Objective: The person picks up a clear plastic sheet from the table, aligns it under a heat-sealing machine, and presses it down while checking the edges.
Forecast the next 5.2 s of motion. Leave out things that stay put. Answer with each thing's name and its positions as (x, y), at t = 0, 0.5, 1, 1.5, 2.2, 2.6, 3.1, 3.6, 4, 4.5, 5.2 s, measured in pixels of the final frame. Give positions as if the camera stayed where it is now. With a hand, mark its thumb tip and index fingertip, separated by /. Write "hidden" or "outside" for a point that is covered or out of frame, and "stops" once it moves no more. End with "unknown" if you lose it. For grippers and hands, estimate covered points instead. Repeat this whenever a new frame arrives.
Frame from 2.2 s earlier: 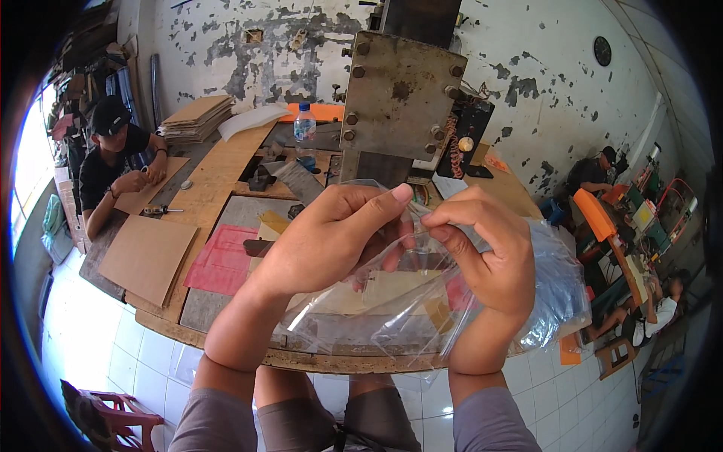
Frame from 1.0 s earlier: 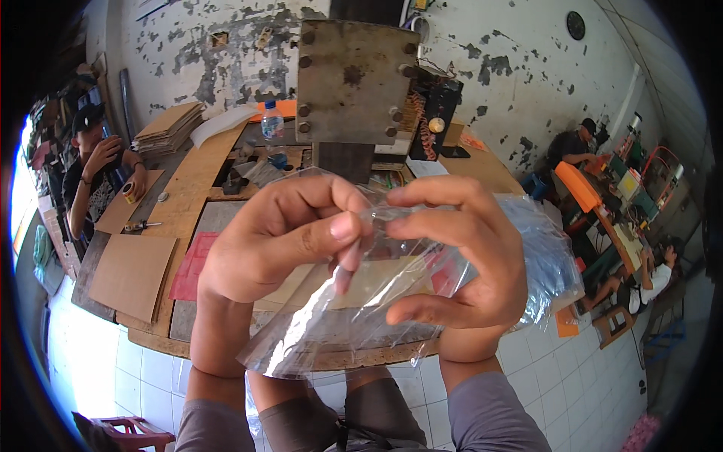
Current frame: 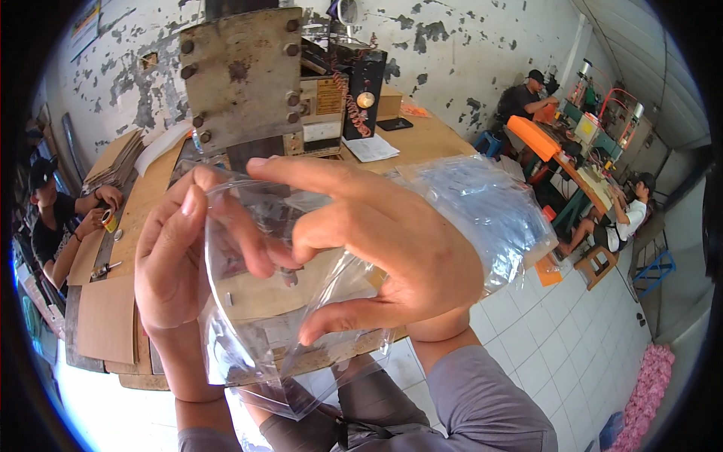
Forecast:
clear plastic sheet: (277, 288) (280, 280) (279, 282) (282, 285) (302, 289) (297, 294) (327, 310) (328, 306) (333, 304) (329, 303) (335, 301)
left hand: (176, 186)/(219, 193) (166, 176)/(205, 189) (160, 176)/(200, 175) (175, 165)/(191, 164) (195, 184)/(195, 189) (206, 207)/(200, 206) (290, 249)/(261, 229) (279, 227)/(272, 214) (275, 223)/(275, 210) stops
right hand: (305, 339)/(311, 248) (301, 335)/(315, 281) (293, 301)/(312, 278) (296, 280)/(319, 264) (318, 271)/(352, 255) (325, 370)/(335, 294) (274, 309)/(288, 215) (294, 250)/(314, 210) (291, 243)/(311, 206) (299, 233)/(308, 205) (305, 224)/(315, 205)

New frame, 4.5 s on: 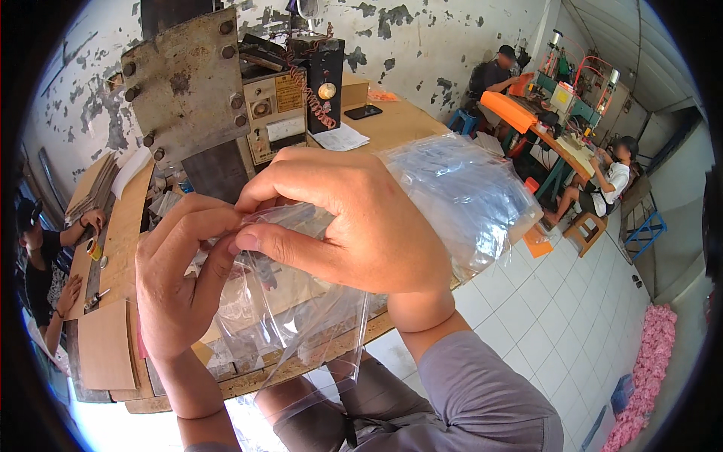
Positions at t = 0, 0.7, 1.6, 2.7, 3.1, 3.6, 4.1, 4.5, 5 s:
clear plastic sheet: (294, 307) (300, 305) (301, 303) (303, 302) (295, 297) (283, 290) (297, 274) (301, 265) (295, 252)
left hand: (233, 236)/(231, 225) (233, 233)/(233, 221) (231, 227)/(231, 214) (232, 226)/(233, 211) (235, 220)/(244, 199) (251, 222)/(250, 199) (250, 237)/(230, 229) (252, 254)/(220, 251) (225, 248)/(207, 243)
right hand: (251, 240)/(257, 210) (256, 229)/(265, 208) (255, 218)/(256, 200) (255, 219)/(252, 194) (261, 207)/(263, 184) (266, 206)/(264, 182) (294, 174)/(289, 154) (307, 151)/(302, 139) (337, 128)/(334, 120)

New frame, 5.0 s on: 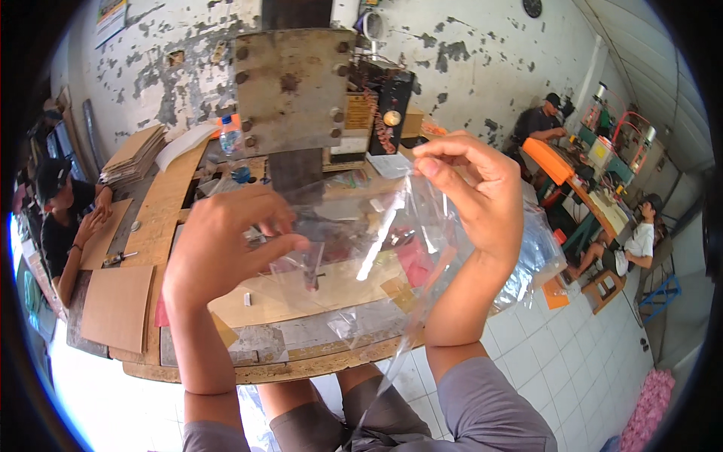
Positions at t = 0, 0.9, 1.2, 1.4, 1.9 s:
left hand: (295, 242)/(279, 234) (269, 248)/(253, 234) (268, 261)/(240, 247) (258, 255)/(231, 244) (236, 265)/(232, 240)
right hand: (424, 161)/(421, 153) (427, 150)/(423, 151) (428, 146)/(425, 146) (429, 147)/(426, 148) (438, 138)/(434, 141)

